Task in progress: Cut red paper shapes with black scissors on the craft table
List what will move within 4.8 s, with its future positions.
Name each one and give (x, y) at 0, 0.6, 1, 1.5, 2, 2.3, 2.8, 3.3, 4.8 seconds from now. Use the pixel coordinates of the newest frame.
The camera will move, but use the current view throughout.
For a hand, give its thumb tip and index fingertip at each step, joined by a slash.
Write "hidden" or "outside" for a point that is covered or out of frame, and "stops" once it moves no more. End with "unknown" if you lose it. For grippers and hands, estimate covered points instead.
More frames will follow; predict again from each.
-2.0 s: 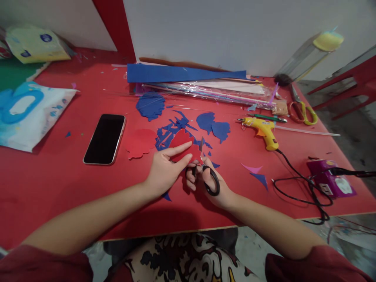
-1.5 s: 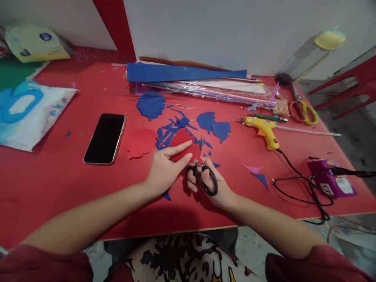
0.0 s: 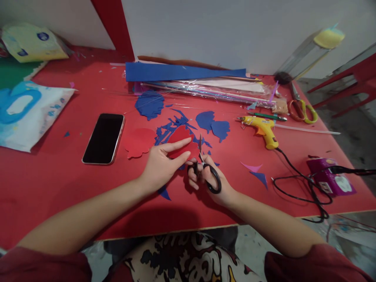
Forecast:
red paper cutout: (182, 143) (182, 144) (182, 144) (180, 140) (177, 136) (178, 138) (179, 143) (186, 165) (165, 145)
black scissors: (202, 164) (202, 165) (201, 164) (201, 163) (198, 166) (199, 165) (205, 156) (215, 154) (199, 165)
left hand: (191, 153)/(188, 138) (191, 153)/(188, 139) (191, 153)/(188, 139) (190, 151)/(190, 136) (183, 150)/(189, 136) (181, 154)/(191, 139) (181, 158)/(192, 140) (183, 175)/(201, 165) (165, 145)/(164, 147)
right hand: (204, 166)/(199, 169) (204, 167)/(199, 168) (202, 166)/(199, 167) (203, 166)/(200, 166) (201, 171)/(197, 170) (202, 170)/(199, 170) (202, 158)/(202, 155) (198, 162)/(209, 149) (193, 169)/(192, 165)

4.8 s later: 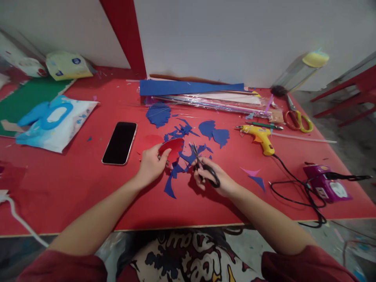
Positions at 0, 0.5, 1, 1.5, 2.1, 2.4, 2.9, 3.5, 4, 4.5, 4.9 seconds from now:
red paper cutout: (173, 149) (174, 151) (178, 157) stops
black scissors: (201, 166) (194, 176) stops
left hand: (172, 149)/(171, 151) (172, 151)/(172, 151) (176, 156)/(176, 156) (177, 157)/(177, 158) (178, 159)/(178, 163) (179, 159)/(178, 161) (178, 158)/(178, 159) (178, 156)/(177, 156) (177, 156)/(175, 159) stops
right hand: (196, 169)/(196, 166) (194, 179)/(189, 181) (193, 177)/(185, 180) (194, 177)/(185, 179) stops

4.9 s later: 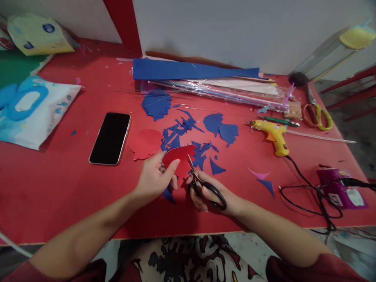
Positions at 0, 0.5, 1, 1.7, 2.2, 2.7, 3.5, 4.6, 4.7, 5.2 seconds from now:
red paper cutout: (180, 161) (179, 160) (174, 153) (191, 174) (191, 184) (184, 172) (174, 158) (182, 170) stops
black scissors: (198, 183) (197, 181) (199, 176) (217, 164) (211, 169) (212, 165) (203, 178) stops
left hand: (181, 160)/(178, 162) (181, 159)/(177, 158) (176, 154)/(174, 156) (192, 175)/(191, 170) (191, 177)/(185, 188) (185, 167)/(183, 173) (174, 154)/(170, 163) (181, 164)/(179, 170) (180, 164)/(179, 171) (181, 163)/(177, 173)
right hand: (202, 189)/(190, 185) (202, 189)/(191, 186) (203, 181)/(192, 177) (200, 171)/(211, 160) (195, 179)/(204, 165) (198, 175)/(205, 163) (200, 185)/(193, 180) (204, 191)/(198, 185) stops

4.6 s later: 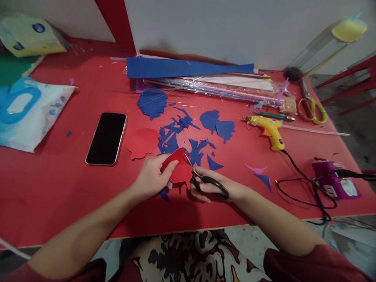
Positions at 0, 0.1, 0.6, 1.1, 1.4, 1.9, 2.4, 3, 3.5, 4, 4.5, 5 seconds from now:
right hand: (200, 187)/(195, 182) (200, 187)/(195, 182) (200, 185)/(196, 180) (200, 183)/(195, 182) (200, 182)/(193, 179) (198, 181)/(188, 180) (201, 182)/(186, 179) (202, 181)/(189, 180) (206, 182)/(198, 183) (205, 186)/(201, 185) (202, 185)/(197, 182) (200, 183)/(191, 181)

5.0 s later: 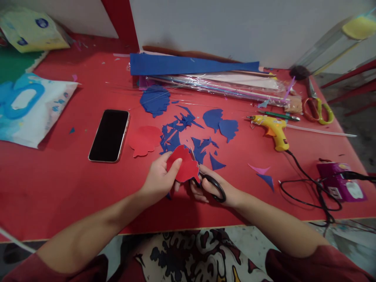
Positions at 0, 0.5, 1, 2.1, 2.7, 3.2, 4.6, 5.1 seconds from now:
red paper cutout: (183, 164) (185, 165) (185, 165) (179, 158) (192, 176) (194, 177) (192, 177) (188, 169)
black scissors: (203, 177) (204, 179) (204, 179) (217, 157) (215, 166) (215, 165) (211, 167) (214, 161)
left hand: (184, 158)/(182, 165) (185, 158)/(185, 163) (185, 158)/(185, 163) (179, 151)/(179, 152) (192, 170)/(192, 167) (193, 171)/(192, 171) (186, 174)/(196, 178) (181, 166)/(191, 169)
right hand: (203, 181)/(194, 180) (202, 180)/(193, 179) (202, 181)/(192, 178) (210, 161)/(207, 156) (198, 172)/(208, 158) (200, 170)/(210, 158) (196, 172)/(204, 160) (201, 167)/(208, 156)

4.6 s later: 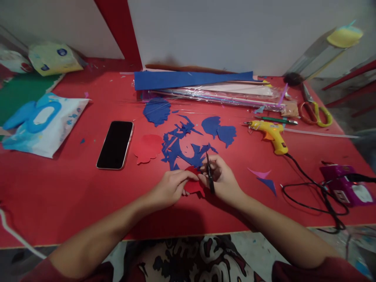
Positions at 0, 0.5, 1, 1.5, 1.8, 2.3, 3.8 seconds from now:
red paper cutout: (193, 182) (188, 174) (183, 169) (186, 169) (194, 183) hidden (198, 186)
black scissors: (210, 172) (212, 166) (211, 165) (209, 151) (214, 151) stops
black smartphone: (115, 145) (115, 145) (115, 145) (115, 145) (115, 145) (115, 145) (279, 183)
left hand: (186, 179)/(196, 183) (181, 172)/(191, 174) (177, 166)/(186, 167) (177, 169)/(189, 169) (183, 182)/(198, 183) (179, 188)/(188, 193) (195, 181)/(202, 185)
right hand: (196, 177)/(204, 166) (200, 172)/(207, 161) (200, 172)/(204, 161) (214, 160)/(210, 145) (204, 150)/(201, 144) (97, 163)/(109, 159) (272, 209)/(248, 193)

